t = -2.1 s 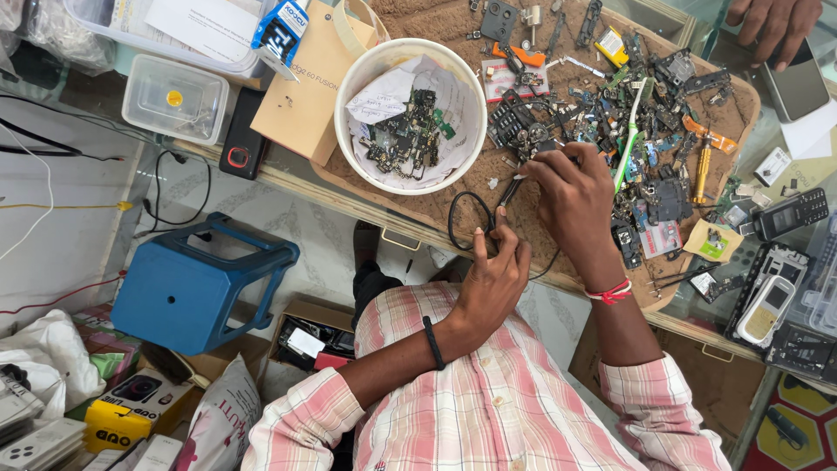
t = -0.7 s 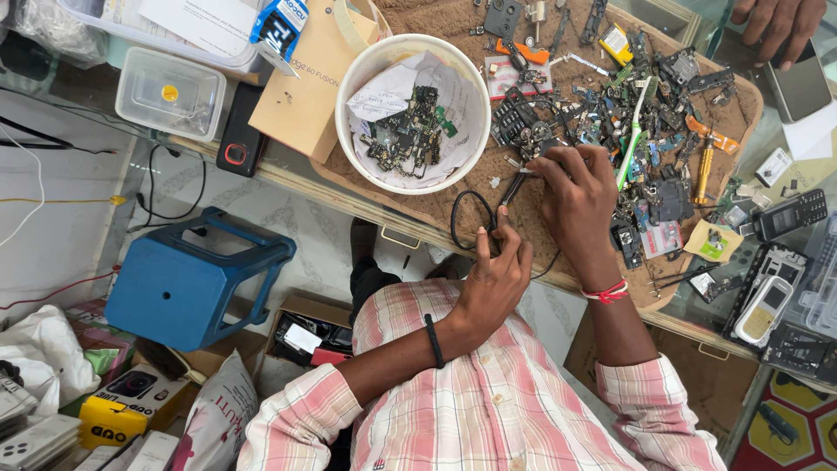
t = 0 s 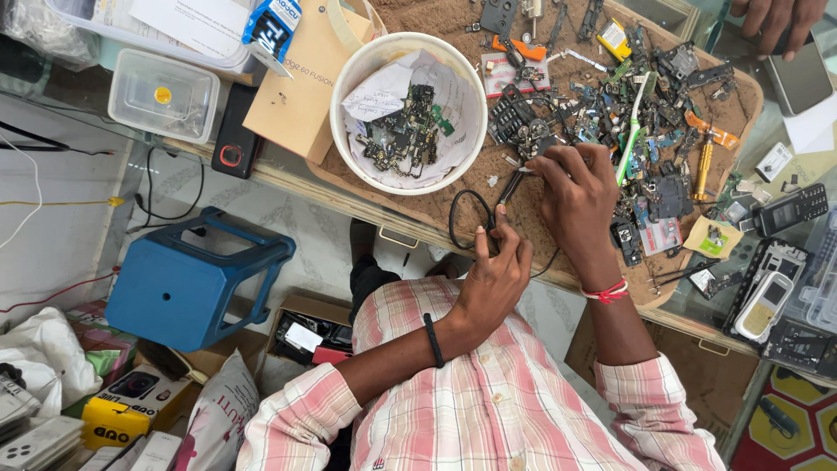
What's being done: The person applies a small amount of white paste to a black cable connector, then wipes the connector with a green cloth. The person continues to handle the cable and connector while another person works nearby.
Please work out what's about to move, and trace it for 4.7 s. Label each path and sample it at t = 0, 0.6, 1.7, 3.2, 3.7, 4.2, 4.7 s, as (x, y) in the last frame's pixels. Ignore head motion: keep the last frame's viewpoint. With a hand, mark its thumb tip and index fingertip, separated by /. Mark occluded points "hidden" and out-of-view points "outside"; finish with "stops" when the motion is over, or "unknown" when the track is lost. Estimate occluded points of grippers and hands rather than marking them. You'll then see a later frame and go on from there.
small white glue tube: (526, 169) (531, 170) (530, 172) (507, 195) (503, 205) (504, 201) (514, 187)
right hand: (551, 175)/(534, 163) (559, 180)/(540, 164) (560, 183)/(539, 166) (527, 200)/(510, 185) (522, 217)/(507, 197) (529, 209)/(510, 193) (536, 187)/(518, 180)

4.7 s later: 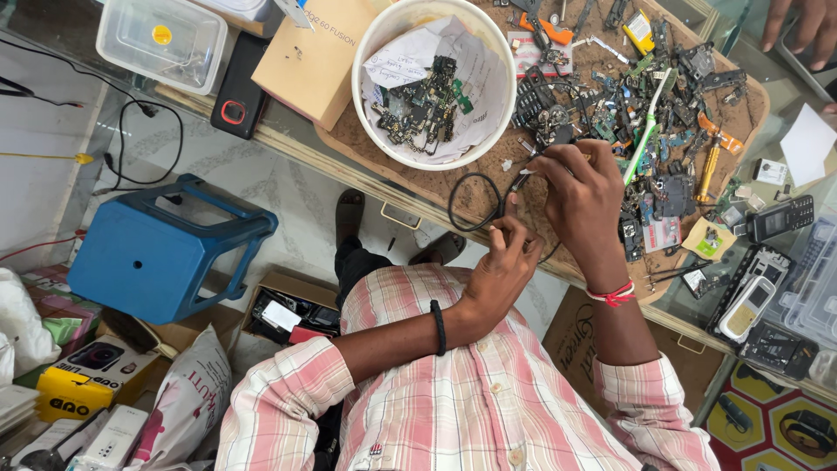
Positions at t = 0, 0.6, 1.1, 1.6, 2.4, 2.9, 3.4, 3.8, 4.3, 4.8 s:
small white glue tube: (527, 171) (515, 183) (512, 188) (510, 191) (512, 190) (531, 168) (540, 165) (533, 162) stops
right hand: (550, 173)/(533, 164) (541, 193)/(520, 172) (535, 198)/(517, 178) (525, 205)/(516, 182) (533, 197)/(520, 178) (552, 164)/(537, 159) (564, 167)/(551, 157) (559, 163)/(540, 152) stops

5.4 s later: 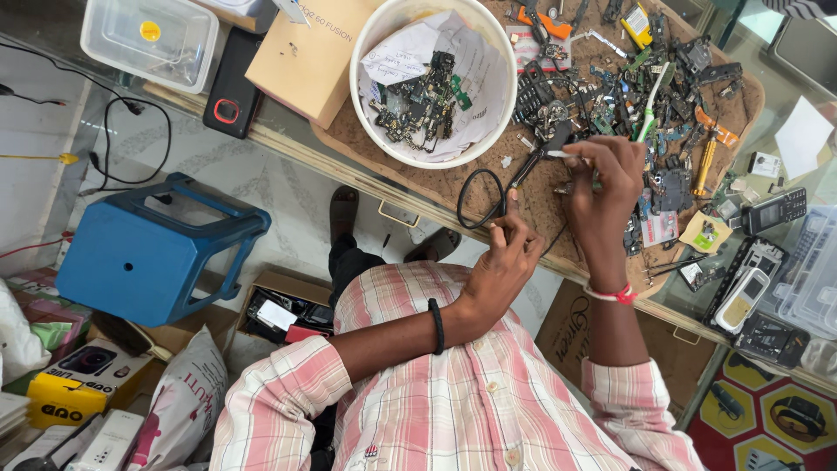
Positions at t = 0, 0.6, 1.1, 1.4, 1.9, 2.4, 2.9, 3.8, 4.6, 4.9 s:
small white glue tube: (558, 153) (537, 181) (537, 182) (530, 190) (521, 193) (520, 190) (524, 188) (529, 187) stops
left hand: (512, 253)/(514, 230) (521, 252)/(520, 228) (485, 238)/(494, 212) (496, 228)/(498, 204) stops
right hand: (579, 156)/(571, 149) (542, 185)/(544, 176) (544, 188)/(546, 179) (546, 200)/(538, 187) (541, 204)/(529, 190) (545, 204)/(531, 188) (549, 204)/(533, 186) (551, 197)/(540, 184) (558, 191)/(544, 176) (557, 195)/(540, 179)

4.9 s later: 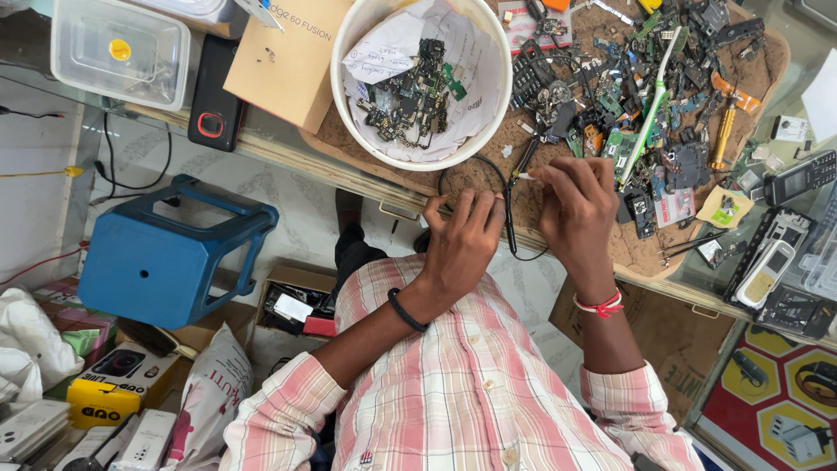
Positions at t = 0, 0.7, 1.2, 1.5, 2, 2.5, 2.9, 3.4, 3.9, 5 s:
black neckband earphone cable: (506, 187) (505, 187) (506, 188) (507, 192) (521, 193) (445, 232) stops
small white glue tube: (527, 175) (538, 162) (595, 144) (649, 206) (636, 189) (620, 185) stops
small black plastic connector cover: (394, 228) (394, 228) (394, 228) (394, 228) (394, 228) (394, 228) (394, 228) (394, 228) (471, 172) (487, 276)
left hand: (491, 225)/(498, 200) (488, 224)/(497, 199) (490, 222)/(498, 198) (498, 217)/(501, 197) (517, 214)/(511, 205) (479, 284)/(476, 275) (456, 257)/(474, 253) (401, 299)/(416, 283) (395, 389)/(362, 366) (533, 363)/(527, 327)
right hand: (557, 185)/(538, 170) (562, 167)/(548, 156) (596, 152)/(597, 140) (652, 213)/(649, 205) (635, 197)/(636, 193) (646, 209)/(650, 204) (582, 242)/(586, 231) (513, 218)/(513, 214) (510, 190)/(506, 173) (550, 359)/(559, 341)

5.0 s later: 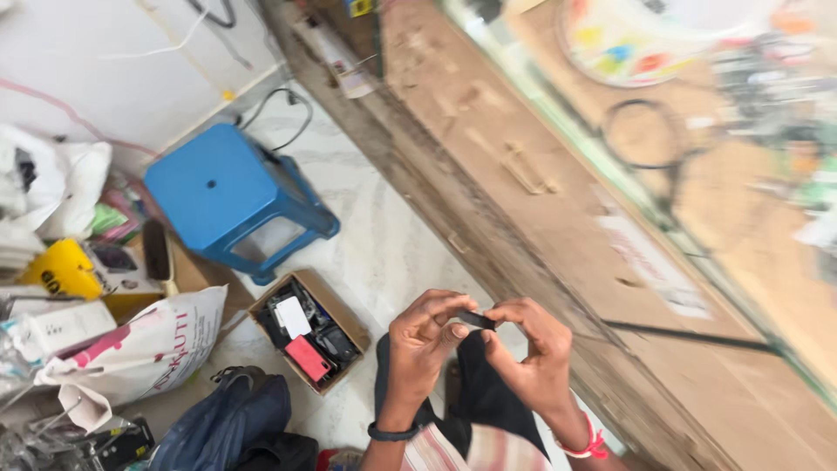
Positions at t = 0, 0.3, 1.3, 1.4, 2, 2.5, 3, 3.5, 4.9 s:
black neckband earphone cable: (674, 162) (674, 162) (674, 162) (674, 162) (433, 225) (444, 228) (445, 220) (449, 212) (450, 221)
small black plastic connector cover: (476, 319) (468, 326) (532, 270) (536, 235) (463, 216) (472, 219) (475, 223) stops
left hand: (466, 323)/(467, 298) (472, 333)/(471, 311) (442, 267)/(441, 249) (440, 256)/(436, 233) (442, 255)/(433, 240) (447, 240)/(438, 232) (451, 246)/(445, 225) (456, 229)/(450, 212) (460, 237)/(452, 223)
right hand: (485, 330)/(492, 313) (487, 347)/(482, 330) (530, 279)/(513, 275) (533, 246)/(519, 237) (472, 203)/(445, 189) (490, 205)/(457, 198) (480, 213)/(462, 198) (482, 212)/(470, 197) (481, 220)/(472, 203)

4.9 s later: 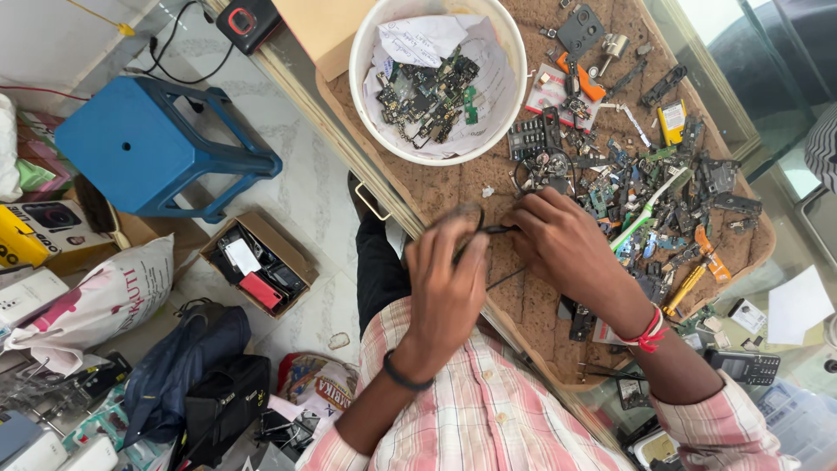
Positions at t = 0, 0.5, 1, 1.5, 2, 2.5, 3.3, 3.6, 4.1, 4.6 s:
black neckband earphone cable: (479, 228) (471, 241) (482, 260) (494, 247) (475, 238) (471, 239) (468, 237) (461, 235) (455, 229) (451, 227)
small black plastic connector cover: (498, 229) (504, 230) (526, 229) (542, 223) (533, 229) (519, 221) (517, 226) (514, 224) (521, 235) (515, 231)
left hand: (484, 254)/(483, 238) (479, 264)/(476, 256) (508, 242)/(505, 218) (522, 221)/(532, 212) (510, 219)/(517, 210) (512, 227)/(517, 202) (505, 225)/(502, 210) (505, 226)/(502, 211) (499, 221)/(495, 204) (505, 222)/(498, 207)
right hand: (515, 241)/(512, 218) (515, 240)/(510, 222) (539, 243)/(541, 218) (547, 236)/(554, 209) (565, 252)/(581, 228) (529, 235)/(541, 221) (520, 240)/(536, 223) (523, 235)/(535, 226) (516, 245)/(549, 222) (522, 244)/(537, 231)

